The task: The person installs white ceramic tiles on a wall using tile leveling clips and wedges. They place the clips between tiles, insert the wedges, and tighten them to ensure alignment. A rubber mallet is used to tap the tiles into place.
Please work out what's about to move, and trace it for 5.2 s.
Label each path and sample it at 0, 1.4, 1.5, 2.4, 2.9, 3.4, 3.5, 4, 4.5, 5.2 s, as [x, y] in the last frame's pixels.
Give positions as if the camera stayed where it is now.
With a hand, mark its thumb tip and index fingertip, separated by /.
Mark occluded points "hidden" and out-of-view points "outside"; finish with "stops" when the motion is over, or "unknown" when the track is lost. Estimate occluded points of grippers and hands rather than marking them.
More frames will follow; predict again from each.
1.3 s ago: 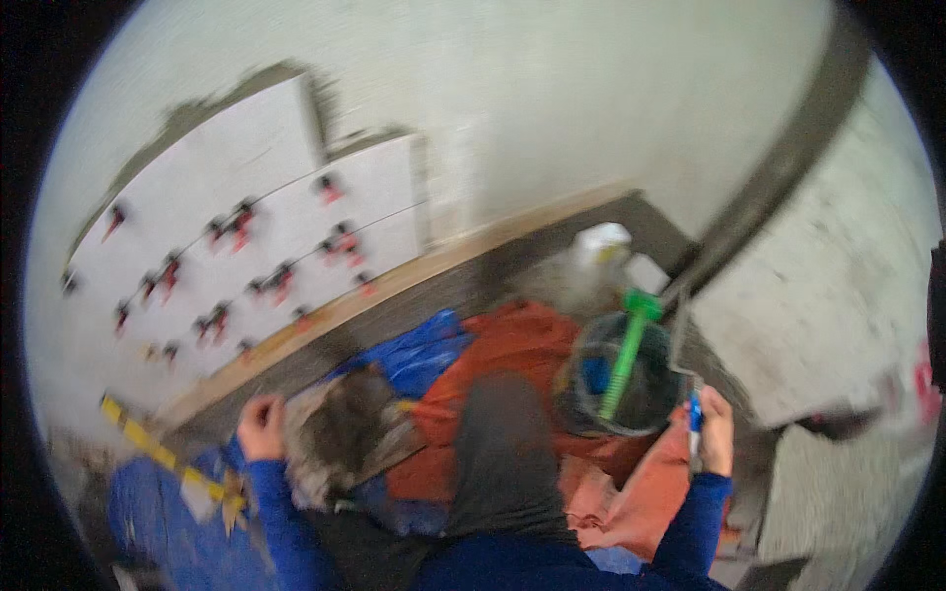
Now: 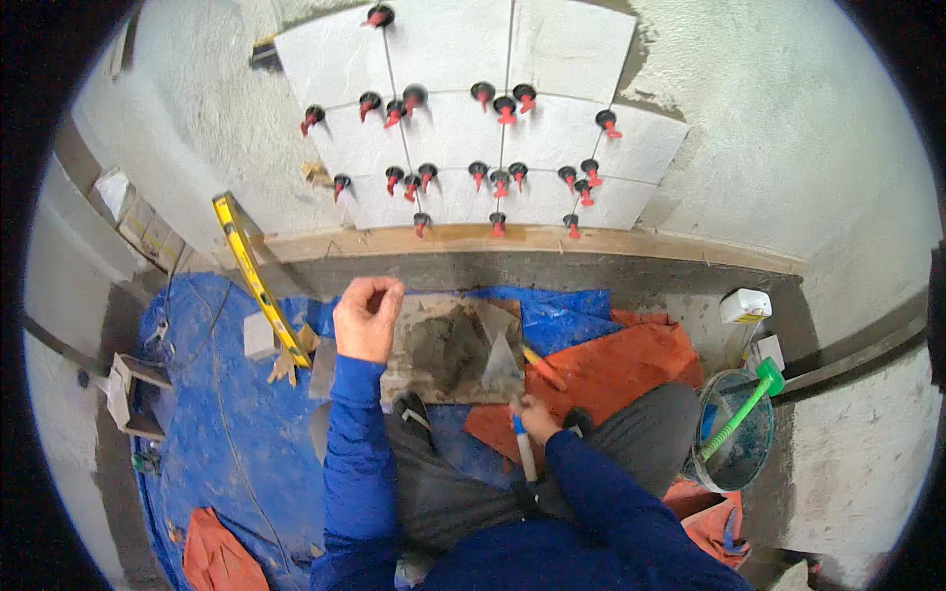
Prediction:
trowel with blue and white handle: [520, 431] [504, 422] [504, 422] [504, 422] [504, 422] [504, 422] [504, 422] [504, 422] [504, 422] hidden
black and red tile leveling clip: hidden hidden hidden hidden hidden hidden hidden [345, 373] [395, 309] [525, 173]
left hand: [396, 290]/[390, 289] [436, 302]/[430, 302] [442, 304]/[433, 305] [320, 279]/[321, 295] [347, 390]/[343, 391] [351, 372]/[344, 365] [347, 374]/[343, 370] [347, 376]/[343, 378] [385, 319]/[393, 313] [527, 198]/[524, 162]
right hand: [507, 400]/[507, 402] [625, 144]/[630, 138] [622, 144]/[625, 141] [590, 173]/[590, 172] [684, 214]/[688, 207] [647, 225]/[649, 222] [644, 228]/[646, 227] [612, 242]/[613, 243] [445, 297]/[432, 276] [547, 188]/[547, 172]

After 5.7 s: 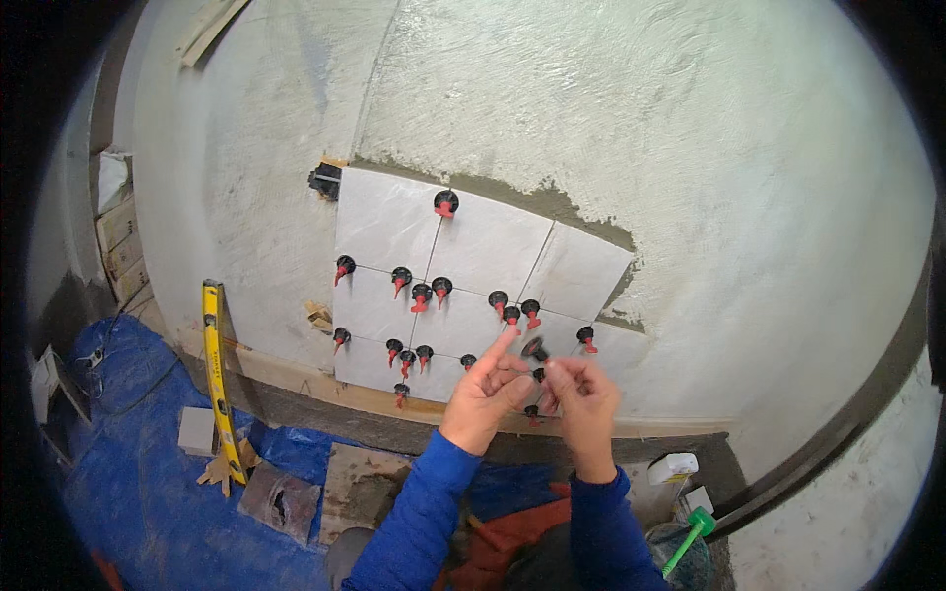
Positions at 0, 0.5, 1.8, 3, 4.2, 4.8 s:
black and red tile leveling clip: [538, 352] [564, 241] [603, 261] [554, 243] [547, 237] [540, 242]
left hand: [524, 378]/[515, 337] [472, 361]/[474, 344] [546, 246]/[512, 256] [544, 258]/[511, 252] [536, 255]/[514, 249] [523, 264]/[507, 252]
right hand: [552, 365]/[548, 365] [574, 252]/[575, 256] [614, 274]/[610, 270] [565, 253]/[567, 254] [544, 240]/[559, 236] [545, 242]/[546, 244]

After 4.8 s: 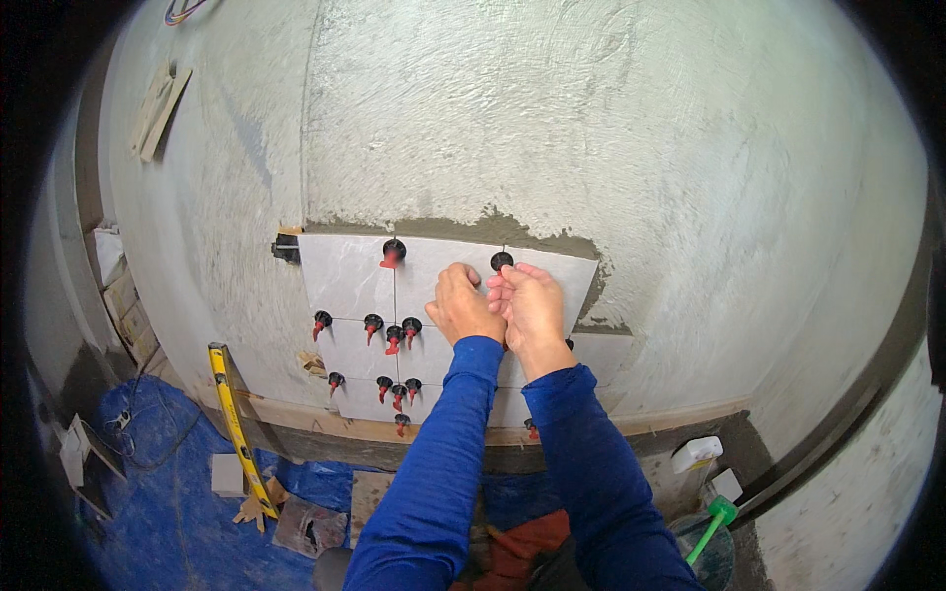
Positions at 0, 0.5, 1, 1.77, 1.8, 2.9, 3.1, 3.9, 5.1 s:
left hand: [491, 287]/[472, 279] [481, 288]/[468, 279] [489, 281]/[492, 255] [484, 286]/[495, 261] [480, 280]/[491, 256] [493, 286]/[486, 258] [495, 286]/[495, 257] [479, 287]/[474, 270] [497, 278]/[485, 260]

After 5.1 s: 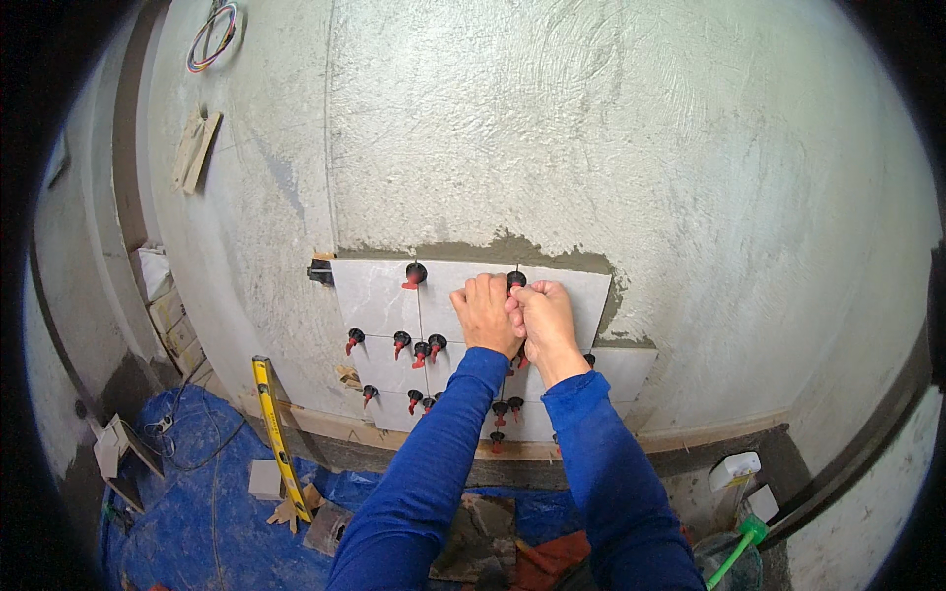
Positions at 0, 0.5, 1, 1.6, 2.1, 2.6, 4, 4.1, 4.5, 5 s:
left hand: [517, 296]/[505, 279] [511, 299]/[502, 281] [521, 293]/[502, 281] [522, 295]/[504, 277] [499, 277]/[503, 257] [461, 404]/[460, 400] [480, 510]/[475, 502] [484, 511]/[479, 503] [488, 517]/[483, 506] [496, 494]/[496, 487]
right hand: [513, 286]/[520, 289] [514, 304]/[519, 288] [581, 303]/[610, 283] [588, 298]/[613, 275] [589, 307]/[607, 277] [596, 339]/[601, 314] [589, 345]/[592, 326] [588, 343]/[593, 322] [585, 342]/[596, 319] [599, 343]/[598, 327]

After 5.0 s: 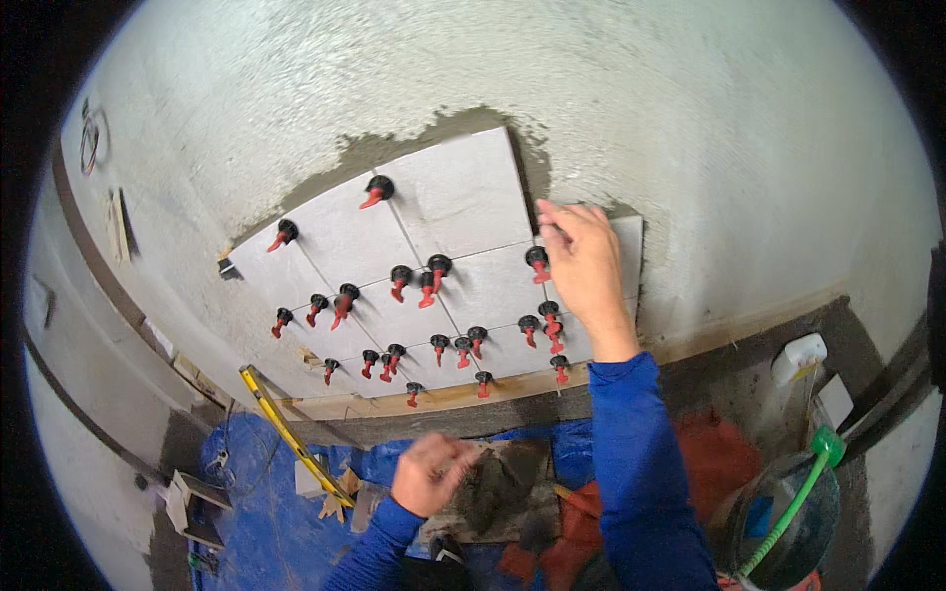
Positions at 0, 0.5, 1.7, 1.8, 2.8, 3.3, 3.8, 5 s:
left hand: [469, 456]/[467, 447] [498, 137]/[463, 108] [503, 238]/[496, 183] [501, 239]/[497, 183] [411, 208]/[366, 208] [358, 420]/[351, 422] [387, 529]/[388, 529] [363, 503]/[358, 504]
right hand: [547, 229]/[540, 207] [566, 236]/[555, 228] [547, 253]/[534, 226] [547, 252]/[535, 226] [543, 246]/[534, 229] [475, 330]/[480, 321] [647, 286]/[650, 273] [455, 478]/[457, 469]

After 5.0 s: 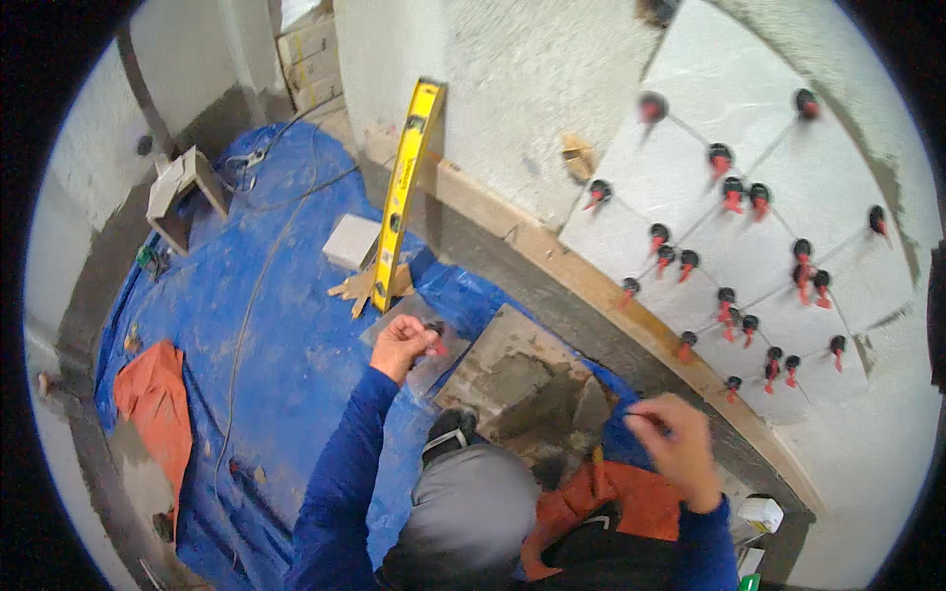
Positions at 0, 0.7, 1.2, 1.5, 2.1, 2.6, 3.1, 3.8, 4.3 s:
black and red tile leveling clip: [435, 337] [752, 355] [769, 372] [765, 370] [774, 365] [763, 361] [849, 361] [832, 340] [824, 340]
left hand: [431, 334]/[421, 330] [748, 316]/[746, 310] [762, 376]/[767, 335] [760, 373]/[760, 326] [770, 373]/[763, 331] [762, 367]/[766, 327] [731, 327]/[725, 304] [731, 339]/[727, 329] [723, 345]/[722, 338]
right hand: [632, 423]/[637, 415] [752, 387]/[746, 381] [772, 412]/[770, 407] [766, 406]/[765, 403] [769, 398]/[764, 395] [762, 389]/[753, 385] [845, 390]/[836, 386] [825, 354]/[827, 361] [827, 353]/[816, 367]

